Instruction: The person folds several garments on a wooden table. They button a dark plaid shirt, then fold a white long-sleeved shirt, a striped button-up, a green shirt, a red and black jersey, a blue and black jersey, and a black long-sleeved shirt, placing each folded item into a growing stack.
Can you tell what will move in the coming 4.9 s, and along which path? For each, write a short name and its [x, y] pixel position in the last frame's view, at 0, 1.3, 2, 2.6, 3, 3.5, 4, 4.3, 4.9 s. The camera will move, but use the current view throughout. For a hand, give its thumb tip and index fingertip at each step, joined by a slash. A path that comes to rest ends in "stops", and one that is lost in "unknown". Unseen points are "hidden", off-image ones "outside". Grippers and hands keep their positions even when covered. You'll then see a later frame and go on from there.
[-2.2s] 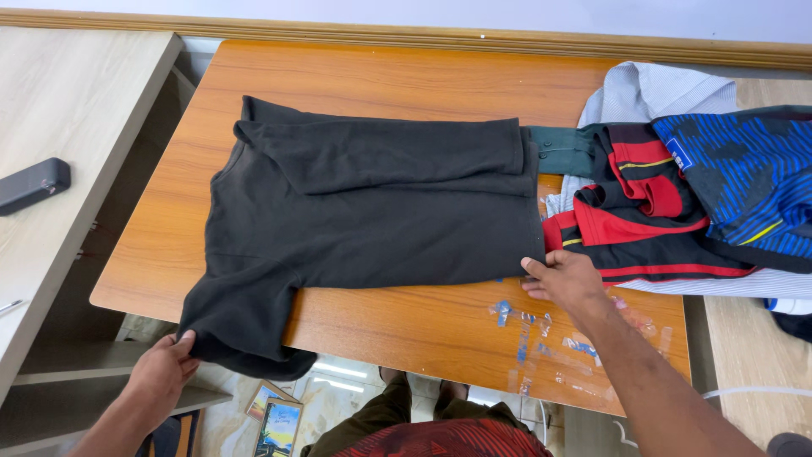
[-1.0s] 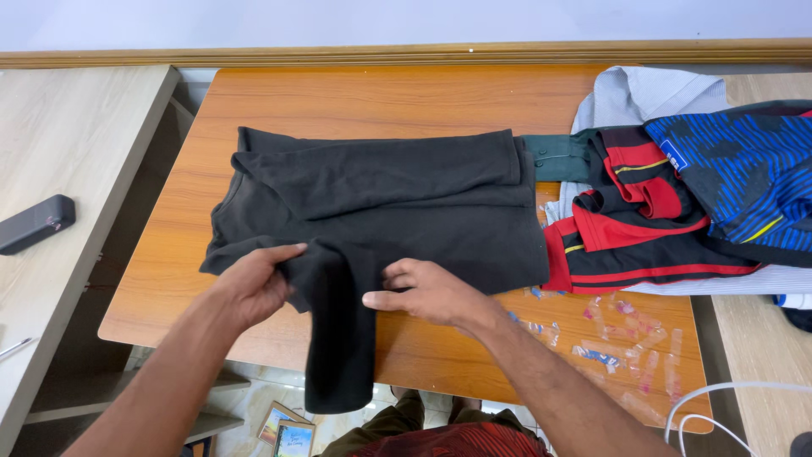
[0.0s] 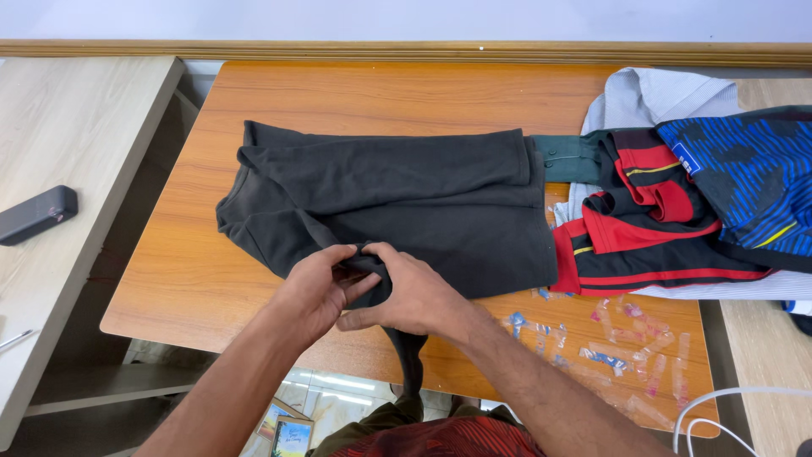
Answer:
black long-sleeved shirt: [384, 213] [380, 234] [375, 232] [379, 232] [376, 231] [366, 212] [344, 204] [345, 206] [338, 204]
left hand: [345, 245]/[360, 254] [262, 281]/[251, 301] [257, 268]/[250, 280] [286, 266]/[274, 281] [256, 266]/[263, 279] [177, 89]/[183, 90] [368, 176]/[351, 129] [330, 145]/[344, 116] [397, 203]/[422, 150]
right hand: [350, 323]/[369, 250] [523, 281]/[562, 267] [537, 299]/[551, 293] [542, 297]/[552, 305] [561, 290]/[558, 297] [507, 203]/[507, 204] [333, 132]/[382, 115] [371, 156]/[374, 149] [418, 104]/[407, 125]

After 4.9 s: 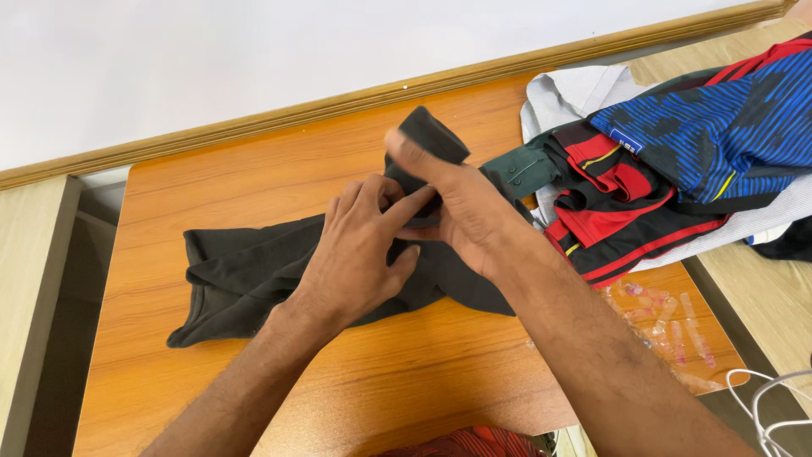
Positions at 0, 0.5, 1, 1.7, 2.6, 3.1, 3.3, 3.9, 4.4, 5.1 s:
black long-sleeved shirt: [353, 264] [356, 266] [356, 264] [352, 264] [358, 266] [356, 268] [359, 268] [359, 271] [351, 304] [351, 307]
left hand: [406, 246]/[419, 191] [347, 267]/[340, 244] [279, 287]/[273, 265] [269, 298]/[262, 280] [241, 301]/[246, 282] [292, 321]/[276, 278] [271, 313]/[249, 283] [199, 339]/[180, 361] [169, 376]/[156, 372] [329, 336]/[315, 307]
right hand: [411, 151]/[396, 172] [475, 125]/[458, 131] [500, 202]/[505, 188] [467, 316]/[471, 252] [521, 291]/[538, 271] [488, 257]/[539, 248] [492, 263]/[524, 254] [488, 256]/[505, 251] [495, 313]/[512, 311] [504, 292]/[515, 280]

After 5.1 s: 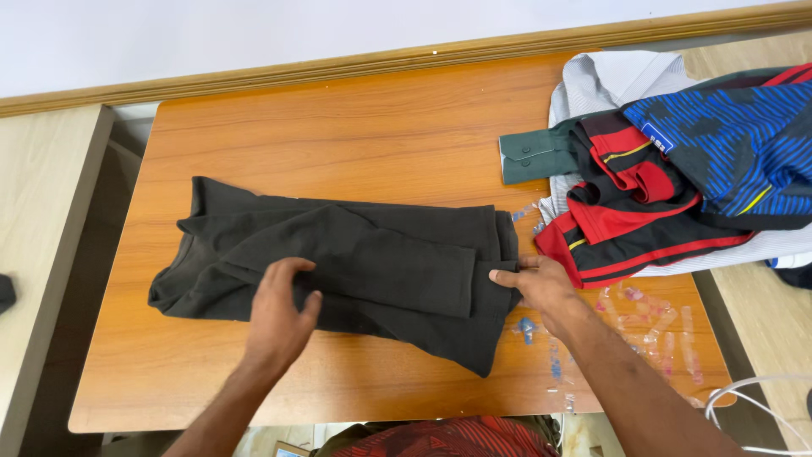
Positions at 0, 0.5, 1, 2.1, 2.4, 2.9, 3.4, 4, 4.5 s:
black long-sleeved shirt: [340, 269] [357, 271] [383, 273] [359, 263] [358, 267] [357, 269] [360, 267] [380, 269] [490, 255]
left hand: [315, 294]/[304, 265] [480, 355]/[442, 293] [536, 306]/[474, 264] [419, 300]/[369, 287] [393, 310]/[369, 291] [405, 312]/[398, 263] [406, 334]/[415, 273] [408, 323]/[403, 274] [414, 357]/[406, 301]
right hand: [495, 274]/[510, 263] [499, 299]/[498, 291] [499, 247]/[493, 255] [431, 324]/[424, 284] [434, 271]/[430, 226] [423, 278]/[425, 216] [448, 265]/[490, 244] [457, 259]/[464, 248] [563, 212]/[608, 191]

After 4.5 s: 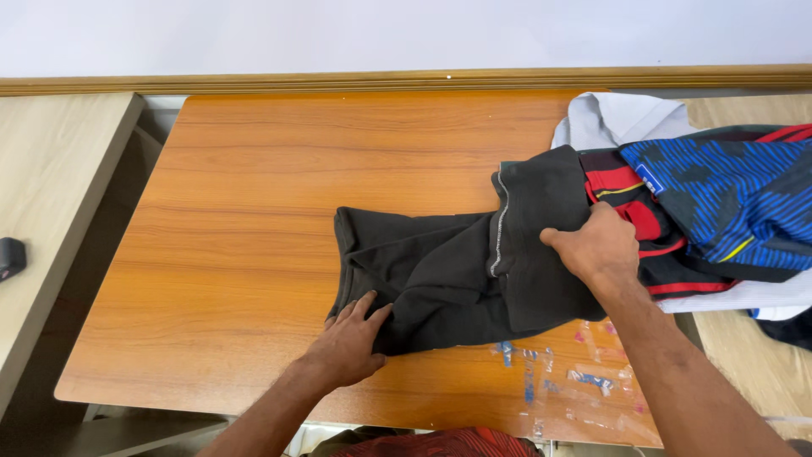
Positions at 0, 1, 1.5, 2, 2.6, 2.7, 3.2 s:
black long-sleeved shirt: [469, 269] [388, 266] [383, 274] [380, 279] [380, 279] [380, 281] [385, 276]
left hand: [384, 361]/[384, 305] [359, 263]/[352, 252] [355, 269]/[317, 218] [375, 339]/[368, 232] [350, 345]/[373, 229] [346, 342]/[374, 229] [361, 335]/[360, 237]
right hand: [544, 236]/[590, 221] [409, 296]/[419, 241] [419, 330]/[417, 263] [407, 344]/[411, 248] [396, 348]/[412, 248] [395, 349]/[415, 250] [404, 298]/[457, 271]

